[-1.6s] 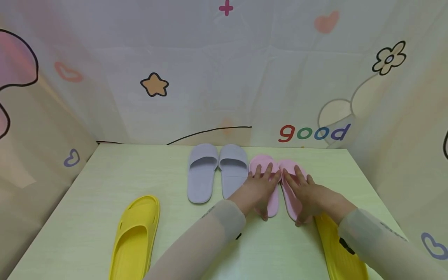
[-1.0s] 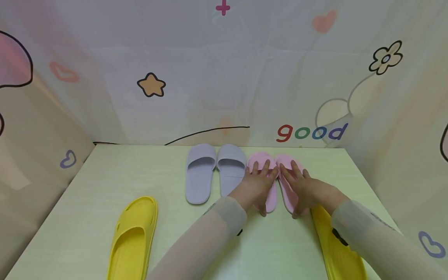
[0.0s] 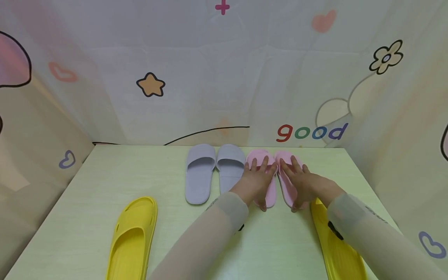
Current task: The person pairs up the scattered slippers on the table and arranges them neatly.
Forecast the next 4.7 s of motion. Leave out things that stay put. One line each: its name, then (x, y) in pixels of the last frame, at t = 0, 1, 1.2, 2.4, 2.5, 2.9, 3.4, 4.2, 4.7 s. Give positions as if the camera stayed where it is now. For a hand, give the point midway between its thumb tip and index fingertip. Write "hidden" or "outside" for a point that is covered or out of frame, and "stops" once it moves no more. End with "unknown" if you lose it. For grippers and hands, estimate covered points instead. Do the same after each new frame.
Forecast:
left hand: (271, 183) (270, 181) (270, 181) (262, 183) (261, 183) (253, 187) (234, 189) (185, 196) (164, 201)
right hand: (283, 182) (283, 180) (283, 179) (280, 180) (280, 180) (281, 182) (287, 186) (304, 195) (312, 201)

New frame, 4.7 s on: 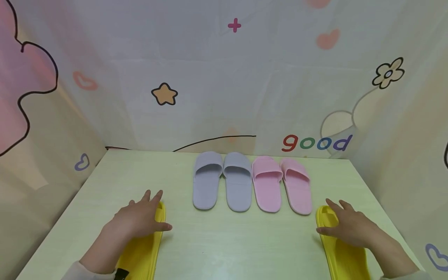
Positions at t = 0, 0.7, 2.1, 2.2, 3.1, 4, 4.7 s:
yellow slipper: (343, 254) (343, 253) (336, 248) (333, 248) (303, 244) (265, 241) (232, 242)
left hand: (173, 205) (170, 210) (168, 213) stops
right hand: (317, 209) (317, 215) (316, 211) (313, 210) (285, 208) (251, 204) (221, 208)

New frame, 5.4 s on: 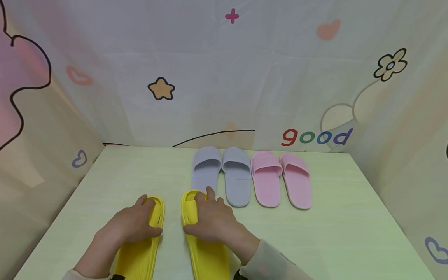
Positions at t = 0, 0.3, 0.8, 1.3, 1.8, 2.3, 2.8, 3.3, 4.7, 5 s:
yellow slipper: (206, 240) (195, 241) (186, 242) (186, 244) (185, 245) (184, 244) (185, 244) (184, 245) (181, 243) (180, 242)
left hand: (165, 211) (165, 211) (165, 211) (165, 211) (165, 209) (168, 211) (163, 225) (162, 240) (166, 244) (165, 243)
right hand: (196, 207) (187, 208) (179, 204) (178, 203) (175, 204) (173, 207) (173, 223) (174, 247) (175, 254) (173, 253)

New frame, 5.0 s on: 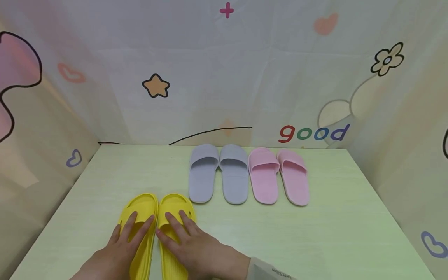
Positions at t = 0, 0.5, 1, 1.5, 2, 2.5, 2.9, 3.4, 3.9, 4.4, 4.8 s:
yellow slipper: (134, 240) (132, 237) (132, 232) (132, 226) (132, 220) (131, 214) (131, 210) (131, 205) (133, 199) (134, 195) (134, 191)
yellow slipper: (177, 241) (174, 238) (171, 233) (169, 227) (167, 222) (166, 216) (166, 212) (165, 207) (165, 202) (166, 196) (166, 191)
left hand: (162, 242) (158, 239) (154, 235) (152, 227) (151, 222) (150, 216) (150, 211) (150, 206) (151, 201) (151, 196) (152, 192)
right hand: (170, 252) (166, 250) (163, 244) (162, 239) (161, 233) (159, 227) unknown

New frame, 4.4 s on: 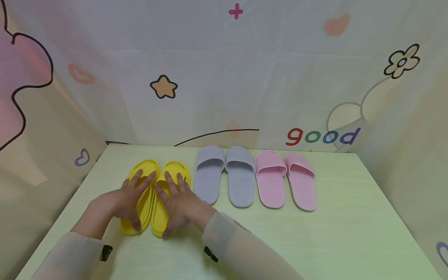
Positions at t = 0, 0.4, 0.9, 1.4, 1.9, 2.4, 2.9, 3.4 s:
yellow slipper: (140, 195) (140, 191) (142, 186) (145, 181) (145, 179) (146, 176) stops
yellow slipper: (171, 198) (172, 192) (173, 188) (174, 184) (175, 180) stops
left hand: (157, 197) (158, 193) (160, 187) (161, 182) unknown
right hand: (164, 204) (165, 199) (167, 194) (168, 189) (169, 185) unknown

